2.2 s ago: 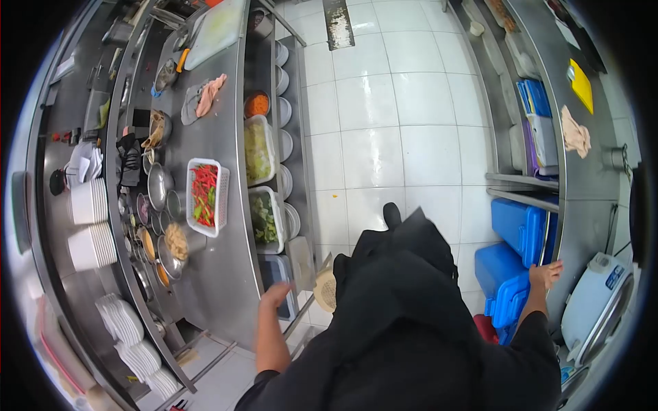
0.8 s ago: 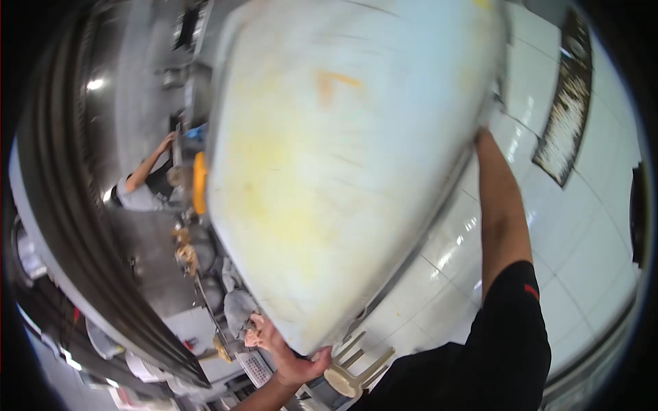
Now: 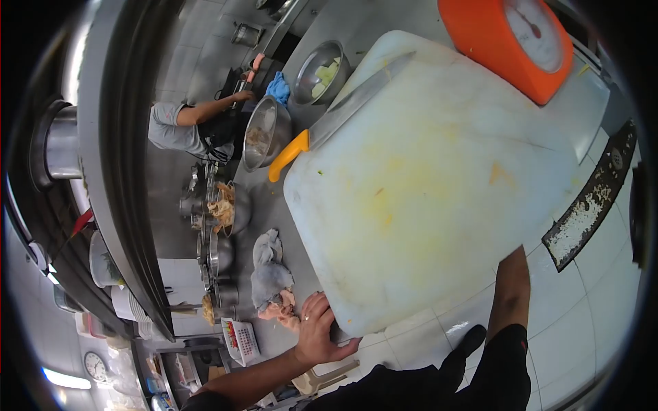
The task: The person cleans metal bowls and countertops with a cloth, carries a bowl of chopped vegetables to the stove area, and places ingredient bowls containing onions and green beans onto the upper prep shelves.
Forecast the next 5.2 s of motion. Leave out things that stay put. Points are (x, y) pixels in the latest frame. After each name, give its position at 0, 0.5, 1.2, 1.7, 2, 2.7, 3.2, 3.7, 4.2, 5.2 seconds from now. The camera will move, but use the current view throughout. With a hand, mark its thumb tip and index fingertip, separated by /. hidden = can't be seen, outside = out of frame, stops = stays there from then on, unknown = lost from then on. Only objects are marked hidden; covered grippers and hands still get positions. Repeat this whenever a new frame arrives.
white plate: hidden (533, 303) (409, 338) (313, 172) (322, 34) (336, 21) (346, 13) stops
white plate: hidden hidden hidden (261, 264) (236, 173) (249, 83) (272, 41) hidden hidden (286, 106)
metal bowl of meat: (265, 134) (265, 134) (265, 134) (265, 134) (265, 134) (265, 134) (265, 134) (250, 168) (248, 221) (225, 240)
metal bowl for chopped green vegetables: (322, 73) (322, 73) (322, 73) (322, 73) (322, 73) (322, 73) (322, 73) (319, 81) (339, 85) (323, 63)
left hand: (356, 334)/(344, 303) (345, 347)/(324, 315) (255, 325)/(307, 325) (199, 219)/(235, 206) (181, 191)/(201, 176) (180, 99)/(200, 86) (241, 148)/(231, 154) (247, 195)/(255, 196) (248, 247)/(254, 247) (261, 301)/(262, 301)
right hand: (516, 177)/(522, 177) (553, 336)/(560, 332) outside/(442, 404) (241, 93)/(287, 98) (298, 4)/(312, 6) (293, 1)/(319, 11) (285, 7)/(296, 23) (269, 36)/(280, 45) (284, 64)/(290, 66) (304, 2)/outside

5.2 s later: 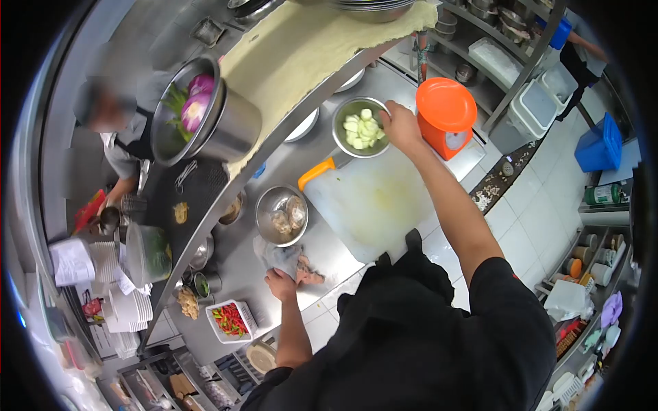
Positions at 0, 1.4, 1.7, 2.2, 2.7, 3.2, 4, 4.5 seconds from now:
metal bowl for chopped green vegetables: (363, 127) (399, 161) (363, 84) (375, 92) (237, 25) (185, 56) (161, 88) (328, 20)
metal bowl of onions and green beans: (187, 110) (157, 126) (131, 168) (196, 277) (212, 295) (226, 299) (221, 295) (182, 286)
grey and pink cleaning cloth: (287, 261) (196, 384) stops
left hand: (278, 269)/(274, 271) (141, 183)/(133, 172) (130, 228)/(123, 221) (206, 324)/(195, 317) (221, 339)/(208, 332) (233, 343)/(219, 333) (225, 336)/(213, 328) (194, 333)/(179, 325)
right hand: (384, 111)/(390, 112) (428, 171)/(421, 171) (405, 88)/(393, 96) (418, 87)/(397, 85) outside/(259, 1) (171, 40)/(196, 28) (148, 84)/(144, 83) (344, 26)/(337, 34)

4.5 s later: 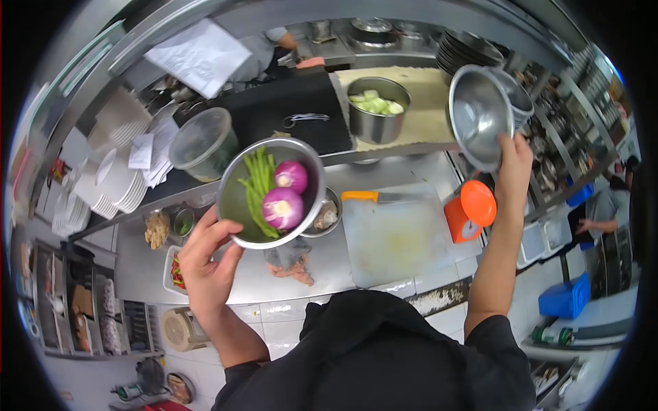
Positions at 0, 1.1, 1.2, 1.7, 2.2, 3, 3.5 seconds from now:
metal bowl for chopped green vegetables: (481, 117) (506, 91) (506, 91) (506, 91) (506, 91) (506, 91) hidden
metal bowl of onions and green beans: (271, 192) (281, 133) (319, 104) (373, 85) (358, 94) (358, 94) hidden
grey and pink cleaning cloth: (290, 260) (290, 260) (290, 260) (290, 260) (290, 260) (283, 242) (284, 241)
left hand: (235, 245)/(234, 225) (244, 186)/(242, 169) (286, 147)/(283, 130) (364, 117)/(351, 83) (310, 283)/(300, 269) (299, 253)/(292, 248) (306, 252)/(294, 248)
right hand: (499, 133)/(491, 132) (515, 110)/(508, 126) (487, 114)/(484, 133) (444, 192)/(447, 205) (386, 294)/(386, 267) (355, 286)/(365, 263) (411, 335)/(413, 332)

